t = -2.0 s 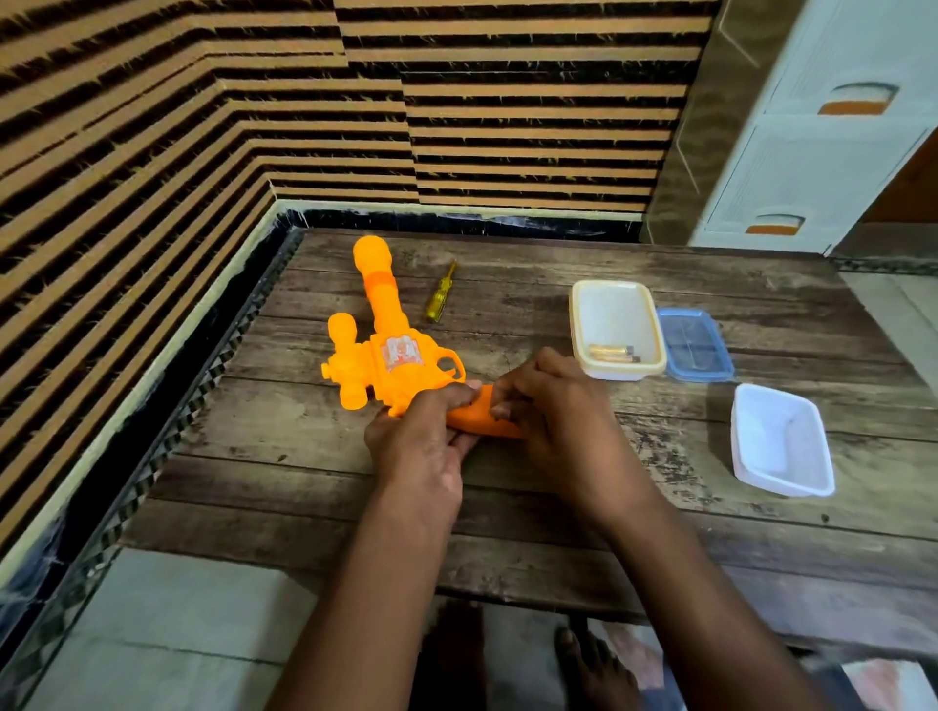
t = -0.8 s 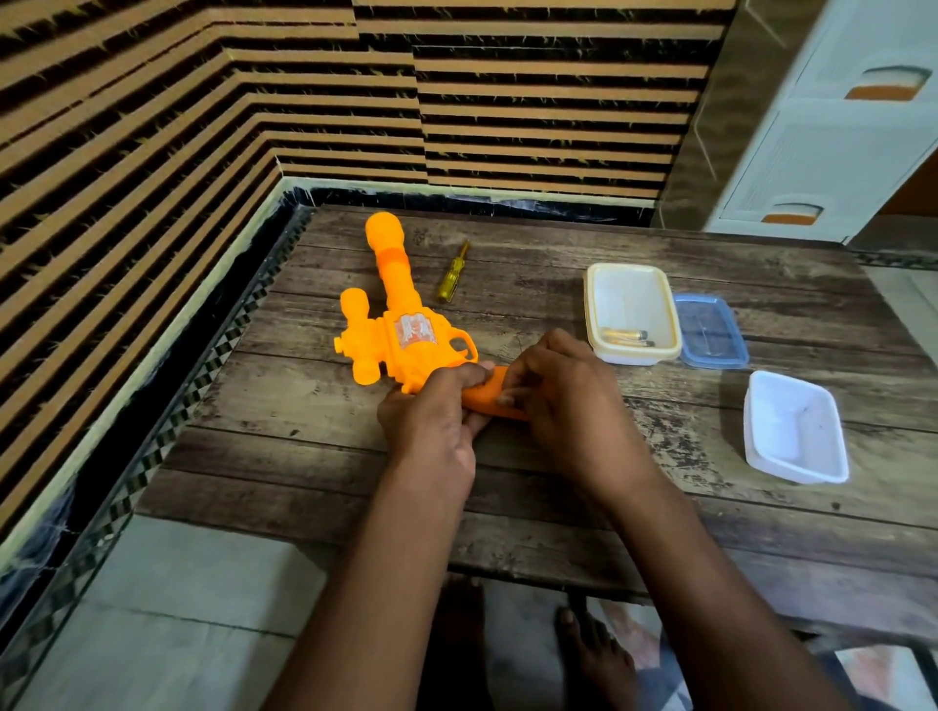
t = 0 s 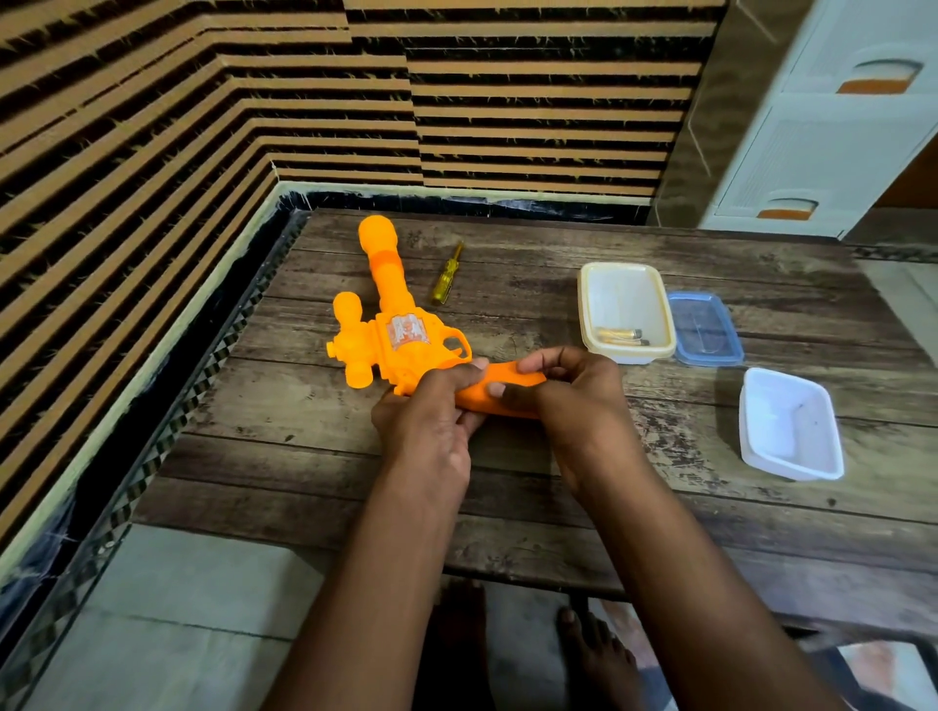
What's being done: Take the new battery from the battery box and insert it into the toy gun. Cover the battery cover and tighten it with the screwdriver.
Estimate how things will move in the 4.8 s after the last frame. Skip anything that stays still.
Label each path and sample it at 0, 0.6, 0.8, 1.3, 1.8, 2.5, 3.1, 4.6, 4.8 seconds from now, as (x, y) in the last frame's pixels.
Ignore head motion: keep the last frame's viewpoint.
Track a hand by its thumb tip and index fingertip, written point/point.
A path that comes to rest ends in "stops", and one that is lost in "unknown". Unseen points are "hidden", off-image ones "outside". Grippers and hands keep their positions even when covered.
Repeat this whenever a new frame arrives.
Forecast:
orange toy gun: (407, 336) (402, 332) (401, 331) (398, 329) (403, 331) (372, 327) (367, 324) (421, 329) (422, 328)
yellow-handled screwdriver: (447, 274) (447, 274) (447, 274) (447, 274) (447, 274) (447, 274) (443, 288) (548, 330) (543, 331)
left hand: (491, 371)/(456, 360) (484, 365)/(451, 352) (480, 360)/(444, 345) (478, 362)/(439, 343) (488, 360)/(447, 347) (440, 362)/(401, 350) (432, 359)/(398, 351) (484, 369)/(474, 360) (491, 364)/(474, 358)
right hand: (486, 392)/(520, 367) (490, 393)/(505, 365) (493, 389)/(503, 362) (493, 392)/(497, 363) (504, 394)/(510, 364) (484, 302)/(473, 294) (474, 297)/(465, 297) (532, 329)/(559, 320) (527, 332)/(548, 310)

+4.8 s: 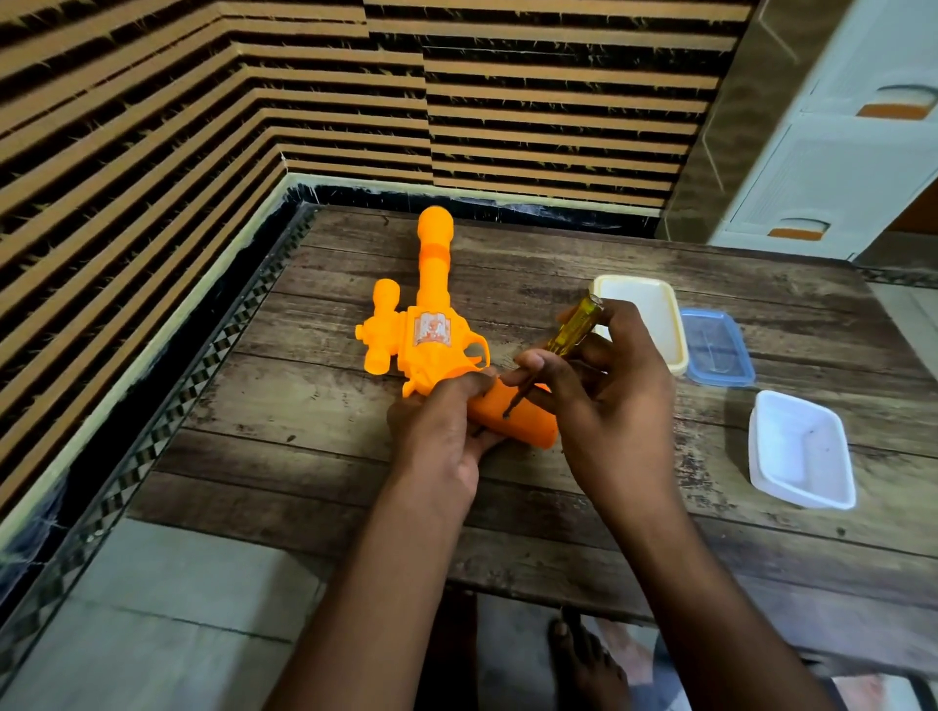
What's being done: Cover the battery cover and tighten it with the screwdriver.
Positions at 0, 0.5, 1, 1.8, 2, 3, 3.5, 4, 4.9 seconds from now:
yellow-handled screwdriver: (560, 347) (561, 346) (560, 345) (549, 349) (548, 353) (528, 365) (522, 357) (519, 353) (525, 360)
right hand: (543, 348)/(565, 326) (541, 347)/(567, 327) (539, 348)/(566, 327) (520, 359)/(556, 335) (510, 361)/(544, 304) (536, 330)/(532, 307) (510, 334)/(529, 310) (513, 335)/(518, 300) (523, 340)/(527, 306)

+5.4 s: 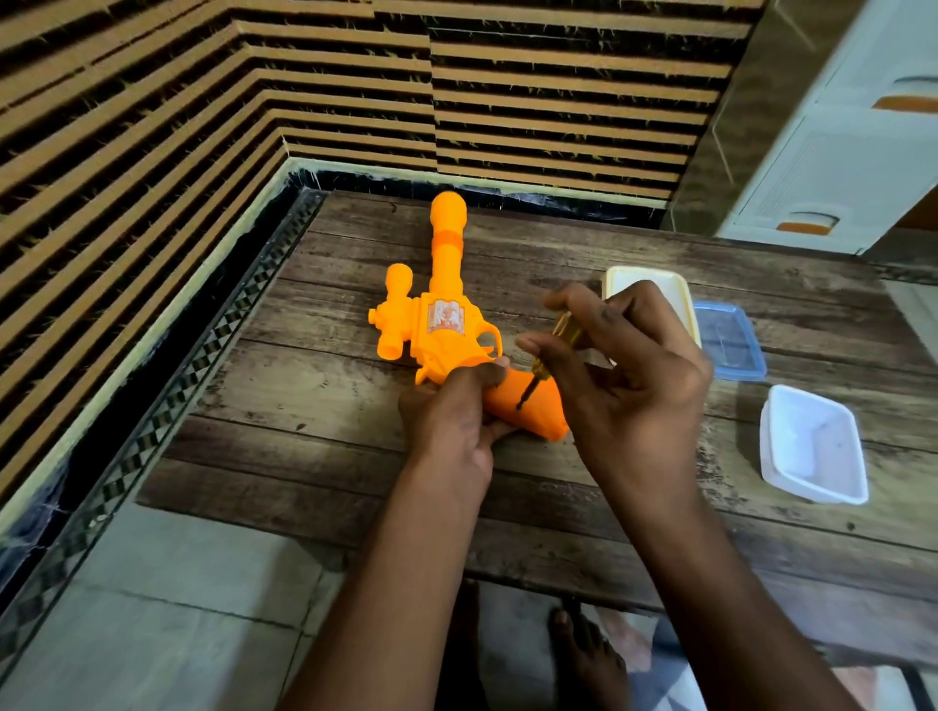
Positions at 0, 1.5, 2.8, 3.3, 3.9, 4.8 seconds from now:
right hand: (542, 332)/(556, 300) (535, 335)/(547, 296) (553, 346)/(550, 303) (566, 349)/(550, 305) (527, 350)/(546, 298) (551, 355)/(527, 319)

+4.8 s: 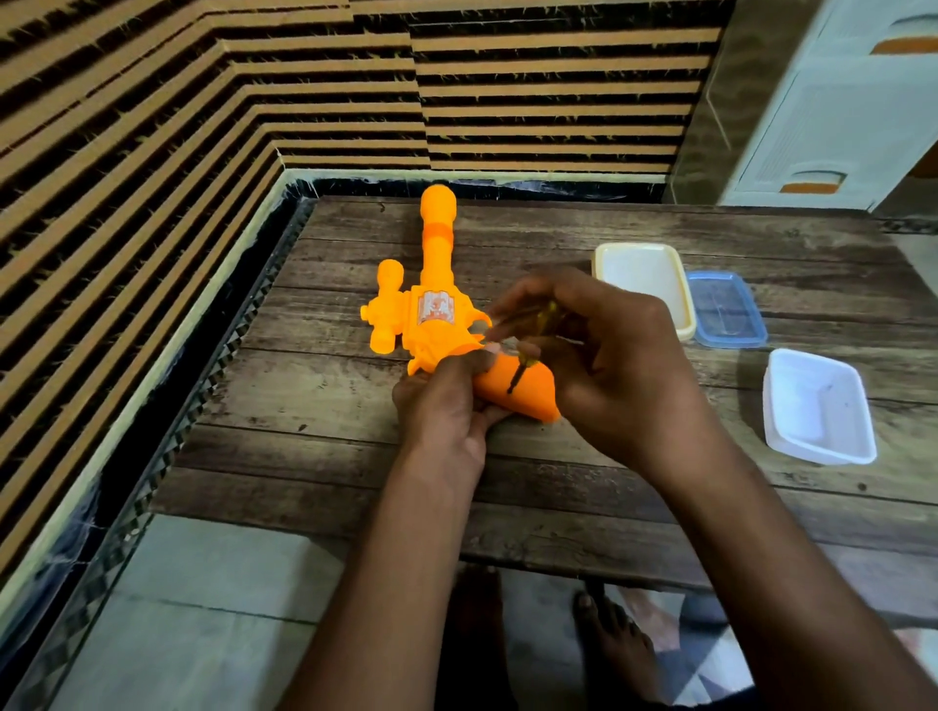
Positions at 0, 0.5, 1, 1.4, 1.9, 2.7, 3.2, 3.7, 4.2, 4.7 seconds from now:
yellow-handled screwdriver: (536, 337) (534, 321) (539, 333) (509, 320) (531, 323) (526, 346) (533, 326) (529, 312) (530, 323) (534, 316)
right hand: (529, 336)/(505, 303) (516, 328)/(522, 311) (522, 345)/(528, 312) (493, 348)/(506, 297) (501, 337)/(518, 302) (493, 350)/(527, 317) (506, 347)/(520, 312) (509, 344)/(515, 272) (509, 342)/(513, 304) (520, 337)/(521, 281)

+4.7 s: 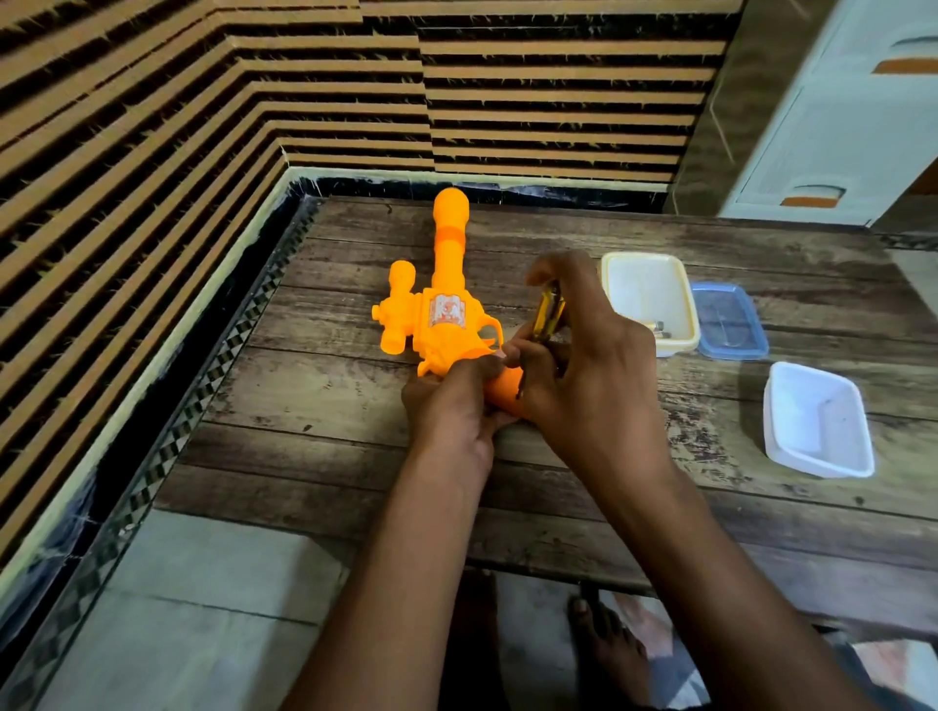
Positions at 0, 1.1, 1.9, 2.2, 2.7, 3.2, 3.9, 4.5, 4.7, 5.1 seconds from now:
yellow-handled screwdriver: (544, 323) (548, 334) (539, 327) (542, 332) (536, 317) (539, 333) (531, 326) (537, 362) (528, 374) (555, 337)
right hand: (529, 343)/(532, 288) (521, 340)/(528, 307) (516, 338)/(537, 292) (515, 349)/(530, 318) (514, 331)/(544, 302) (541, 340)/(519, 295) (509, 354)/(525, 318) (524, 352)/(541, 328) (495, 350)/(532, 331) (554, 345)/(541, 320)

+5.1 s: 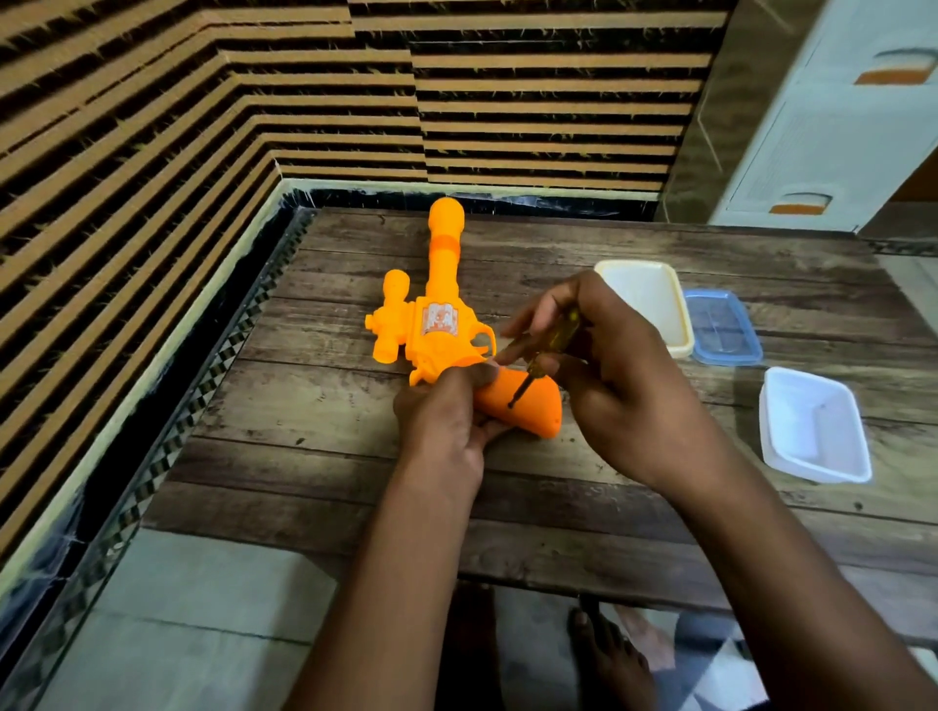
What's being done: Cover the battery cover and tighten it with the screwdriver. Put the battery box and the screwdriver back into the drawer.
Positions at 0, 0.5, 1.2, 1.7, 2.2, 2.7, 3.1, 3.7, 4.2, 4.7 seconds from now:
orange toy gun: (440, 324) (440, 324) (440, 324) (438, 324) (432, 323) (418, 337) (420, 344) stops
yellow-handled screwdriver: (551, 347) (542, 360) (540, 341) (527, 340) (547, 323) (521, 319) (513, 328) stops
small white plastic box: (815, 425) (815, 425) (815, 425) (815, 425) (815, 425) (815, 425) (815, 425) (815, 425) (732, 426) (661, 423)
left hand: (499, 372)/(483, 350) (496, 369)/(478, 354) (504, 370)/(484, 352) (497, 368)/(478, 356) (489, 367)/(467, 354) (464, 372)/(438, 417) (468, 372)/(426, 415) (630, 366)/(620, 385) (763, 424)/(748, 429) (652, 426)/(656, 417)
right hand: (550, 355)/(536, 330) (508, 365)/(543, 332) (525, 362)/(527, 319) (496, 370)/(518, 320) (555, 317)/(543, 305) (510, 337)/(520, 333) (524, 374)/(515, 347) (712, 336)/(705, 309) (796, 380)/(780, 370) (726, 391)/(718, 370)

